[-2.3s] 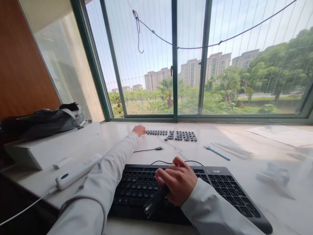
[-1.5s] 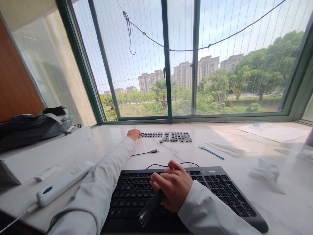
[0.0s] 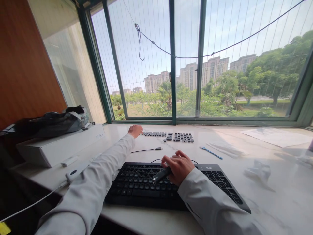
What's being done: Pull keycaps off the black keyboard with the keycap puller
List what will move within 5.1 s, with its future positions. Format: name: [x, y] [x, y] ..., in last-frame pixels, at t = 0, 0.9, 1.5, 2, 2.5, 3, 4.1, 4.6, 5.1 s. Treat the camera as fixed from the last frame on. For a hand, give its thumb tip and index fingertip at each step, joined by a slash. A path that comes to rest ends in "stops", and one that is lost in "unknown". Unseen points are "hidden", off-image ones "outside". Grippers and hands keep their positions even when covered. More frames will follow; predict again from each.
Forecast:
dark handheld keycap puller: [162, 175] [153, 158] [148, 148] [152, 150] [147, 149] [144, 149] [138, 156] [146, 166] [155, 177]
left hand: [143, 131]/[142, 130] [129, 174]/[136, 171] [130, 176]/[136, 174] [130, 176]/[135, 173] [130, 176]/[135, 173] [130, 176]/[136, 173] [132, 175]/[136, 173] [126, 171]/[131, 171] [117, 168]/[123, 165]

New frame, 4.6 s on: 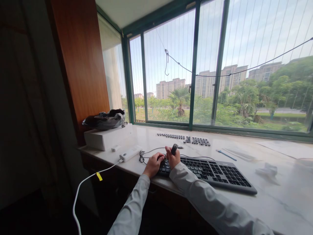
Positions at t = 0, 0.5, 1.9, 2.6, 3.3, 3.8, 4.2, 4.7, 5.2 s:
dark handheld keycap puller: [178, 155] [184, 163] [187, 162] [182, 163] [178, 167] [178, 168] [180, 165] [184, 159] [194, 139]
small black keycap: hidden hidden [180, 156] [163, 136] hidden hidden hidden hidden hidden
left hand: [164, 157]/[165, 158] [157, 154]/[160, 154] [183, 158]/[182, 155] [164, 138]/[164, 138] [164, 136]/[164, 135] [164, 137]/[164, 135] [163, 134]/[163, 133] [166, 138]/[166, 140] [166, 161]/[167, 159]

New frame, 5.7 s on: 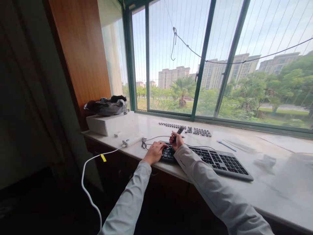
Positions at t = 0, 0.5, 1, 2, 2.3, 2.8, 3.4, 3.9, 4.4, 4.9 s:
dark handheld keycap puller: [179, 133] [179, 134] [181, 136] [177, 134] [177, 135] [176, 135] [172, 132] [169, 134] stops
right hand: [171, 130]/[174, 136] [173, 130]/[174, 138] [176, 130]/[174, 137] [174, 128]/[174, 137] [174, 128]/[174, 138] [173, 128]/[172, 137] [166, 132]/[167, 140] [164, 134]/[167, 142] stops

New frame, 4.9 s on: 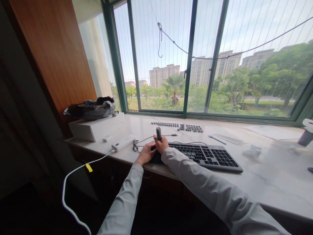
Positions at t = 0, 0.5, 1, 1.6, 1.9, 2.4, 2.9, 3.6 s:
dark handheld keycap puller: [159, 134] [160, 134] [170, 138] [176, 148] [175, 149] [175, 151] [175, 154] [177, 140]
small black keycap: hidden hidden hidden [157, 142] [171, 140] [172, 141] [172, 143] [158, 122]
left hand: [159, 148]/[161, 147] [159, 147]/[160, 147] [151, 143]/[152, 141] [162, 140]/[162, 139] [173, 141]/[171, 138] [172, 141]/[172, 140] [174, 146]/[172, 143] [160, 121]/[159, 121]
right hand: [154, 135]/[157, 142] [154, 134]/[158, 142] [167, 137]/[170, 141] [174, 144]/[175, 144] [177, 142]/[174, 140] [176, 144]/[172, 141] [175, 146]/[172, 145] [180, 138]/[179, 135]

